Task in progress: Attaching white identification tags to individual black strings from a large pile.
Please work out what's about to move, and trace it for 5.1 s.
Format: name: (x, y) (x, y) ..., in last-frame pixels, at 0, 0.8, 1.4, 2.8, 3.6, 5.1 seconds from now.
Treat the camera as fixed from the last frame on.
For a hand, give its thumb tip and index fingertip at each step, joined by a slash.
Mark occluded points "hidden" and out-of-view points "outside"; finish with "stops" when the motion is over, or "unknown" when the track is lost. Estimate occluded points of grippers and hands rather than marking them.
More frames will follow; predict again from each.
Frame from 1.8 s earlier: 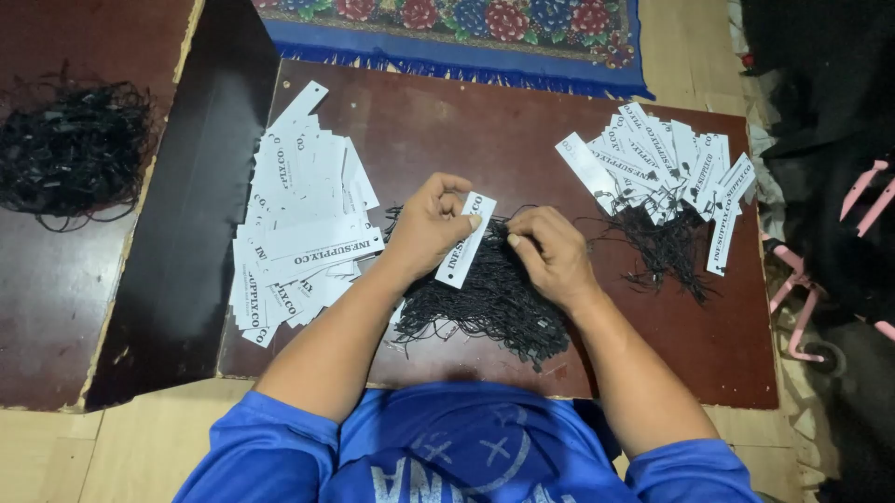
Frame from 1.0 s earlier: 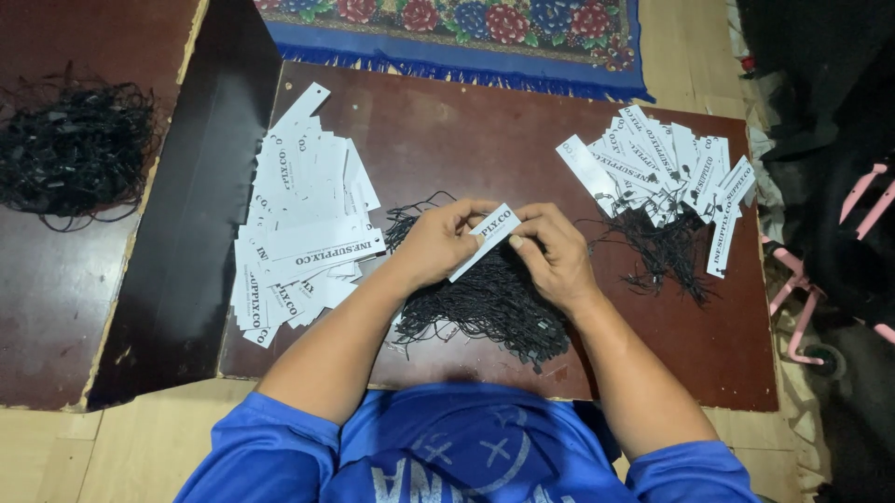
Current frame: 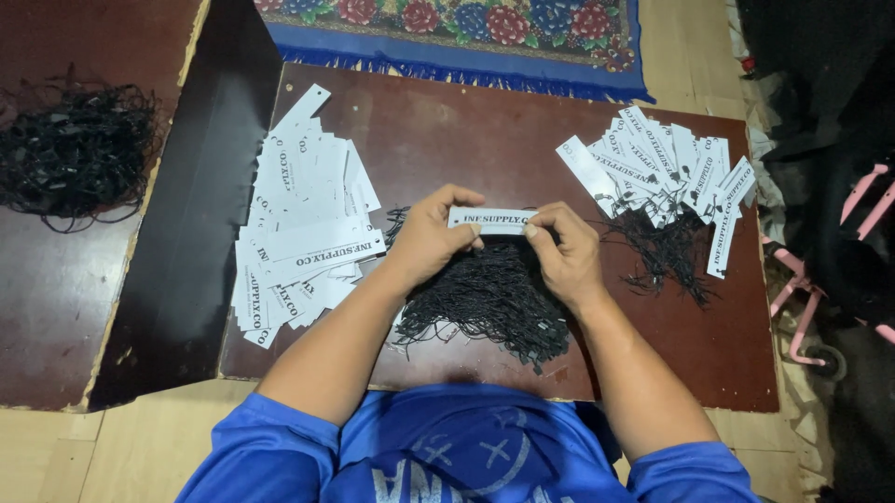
white printed paper tag: (492, 221) (487, 252) (489, 247) (497, 260) (491, 266) (491, 268)
left hand: (472, 233)/(483, 202) (483, 249)/(485, 245) (476, 240)/(494, 218) (495, 253)/(505, 207) (500, 256)/(510, 221) (500, 261)/(512, 232)
right hand: (531, 225)/(529, 230) (513, 236)/(514, 239) (528, 225)/(527, 229) (508, 237)/(505, 241) (510, 238)/(511, 244) (516, 234)/(516, 240)

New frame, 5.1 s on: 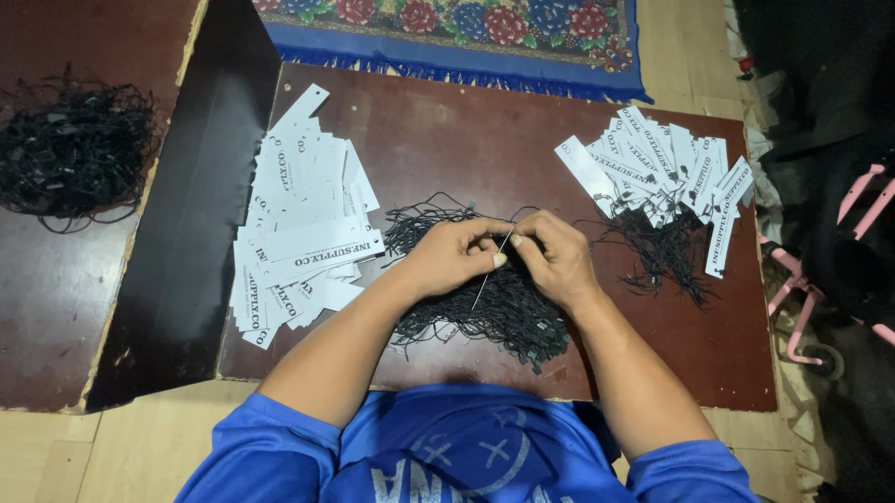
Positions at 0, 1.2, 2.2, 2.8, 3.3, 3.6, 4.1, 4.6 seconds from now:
white printed paper tag: (491, 268) (490, 266) (491, 265) (489, 264) (490, 277) (490, 284) (494, 285) (499, 287)
left hand: (499, 261)/(512, 231) (498, 260)/(508, 232) (498, 264)/(507, 228) (496, 261)/(507, 234) (494, 247)/(506, 240) (494, 247)/(496, 249) stops

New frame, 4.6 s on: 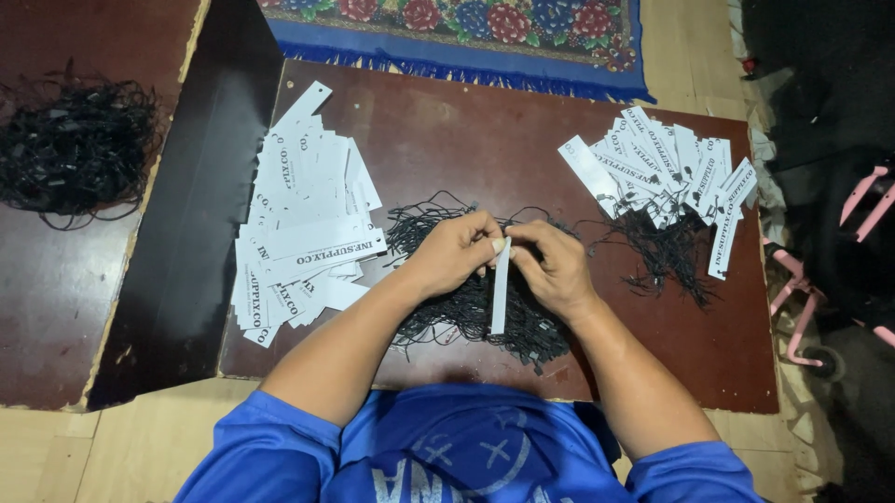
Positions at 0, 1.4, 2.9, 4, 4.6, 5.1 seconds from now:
white printed paper tag: (501, 286) (516, 224) (582, 169) (692, 148) (718, 166) (714, 172)
thin black tag string: (515, 218) (486, 219) (550, 219) (644, 209) (690, 220) hidden
left hand: (498, 245)/(502, 248) (455, 199)/(457, 201) (499, 252)/(506, 241) (472, 216)/(482, 210) stops
right hand: (509, 245)/(504, 230) (524, 236)/(526, 240) (574, 206)/(576, 209) (665, 199)/(689, 179) (719, 215)/(736, 195) (706, 210)/(718, 203)

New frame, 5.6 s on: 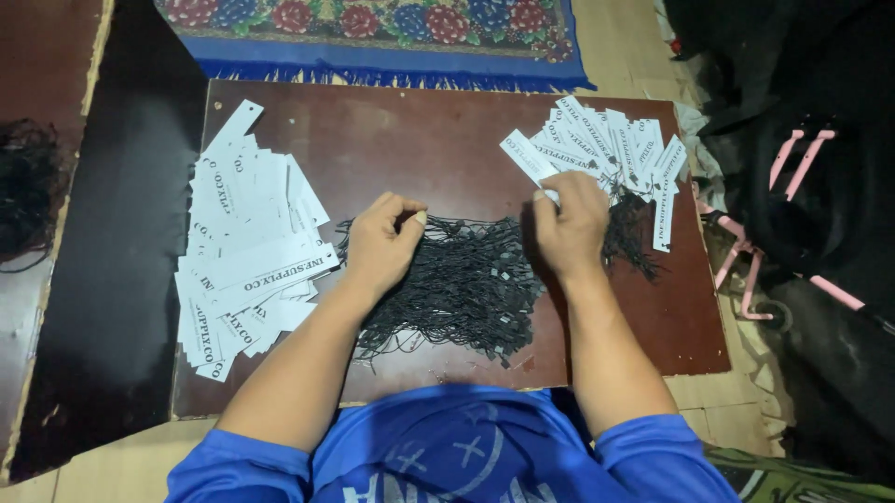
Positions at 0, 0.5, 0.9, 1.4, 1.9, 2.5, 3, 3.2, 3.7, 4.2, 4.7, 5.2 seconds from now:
thin black tag string: hidden hidden hidden hidden hidden hidden hidden hidden (469, 218) (465, 210) (465, 230) (461, 243)
left hand: (420, 217)/(423, 212) (431, 228)/(435, 220) (431, 231)/(434, 222) (428, 231)/(433, 223) (431, 232)/(435, 223) (430, 232)/(435, 224) (430, 234)/(435, 224) (429, 236)/(434, 225) (432, 231)/(438, 221) (430, 227)/(434, 206) (454, 243)/(453, 238) (462, 256)/(468, 215)
right hand: (540, 192)/(539, 188) (499, 211)/(496, 205) (498, 225)/(498, 217) (552, 189)/(547, 183) (501, 222)/(497, 216) (513, 212)/(508, 205) (510, 207)/(505, 204) (508, 211)/(506, 209) (505, 218)/(521, 219) (505, 214)/(506, 213) (477, 228)/(475, 227) (463, 244)/(464, 244)

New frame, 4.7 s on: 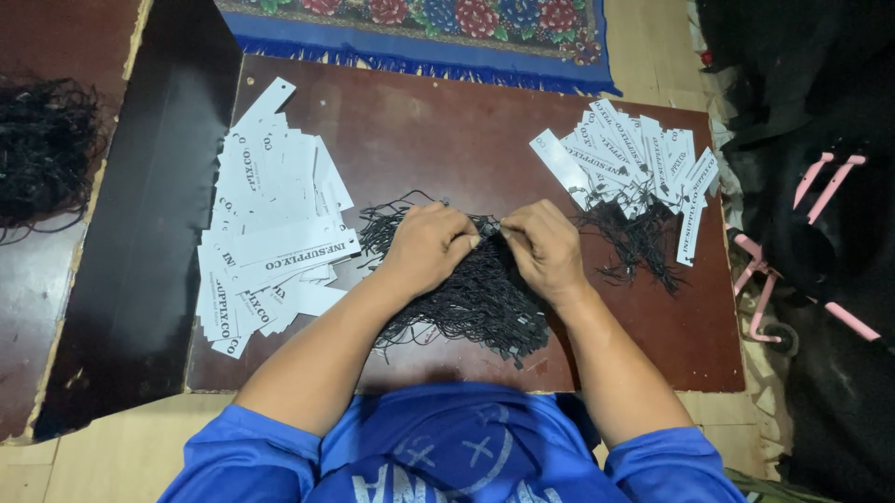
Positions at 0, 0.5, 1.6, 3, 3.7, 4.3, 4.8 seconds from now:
thin black tag string: (489, 228) (485, 241) (479, 235) (472, 220) (482, 229) stops
left hand: (476, 240)/(475, 235) (485, 254)/(494, 213) (477, 237)/(472, 237) (451, 214)/(453, 211) (470, 230)/(472, 229) (475, 234)/(475, 233) (478, 233)/(479, 235)
right hand: (502, 227)/(500, 226) (487, 242)/(488, 242) (482, 238)/(480, 232) (489, 234)/(501, 200) (491, 237)/(490, 213) (491, 237)/(493, 222) (494, 234)/(487, 239)

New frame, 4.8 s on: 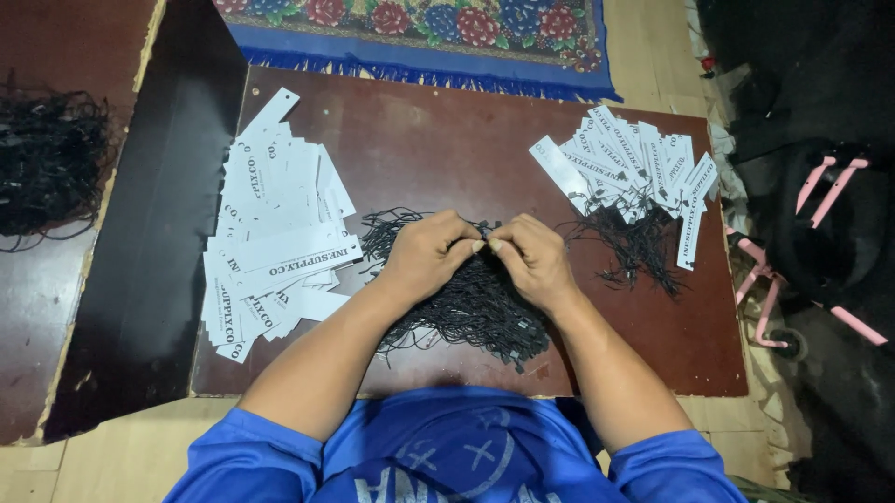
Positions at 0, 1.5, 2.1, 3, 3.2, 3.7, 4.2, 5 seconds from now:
left hand: (478, 238)/(480, 240) (483, 237)/(481, 221) (470, 231)/(470, 233) (456, 218)/(449, 221) (384, 178)/(370, 175) (315, 195)/(289, 192) (301, 206)/(282, 200) (304, 182)/(278, 179)

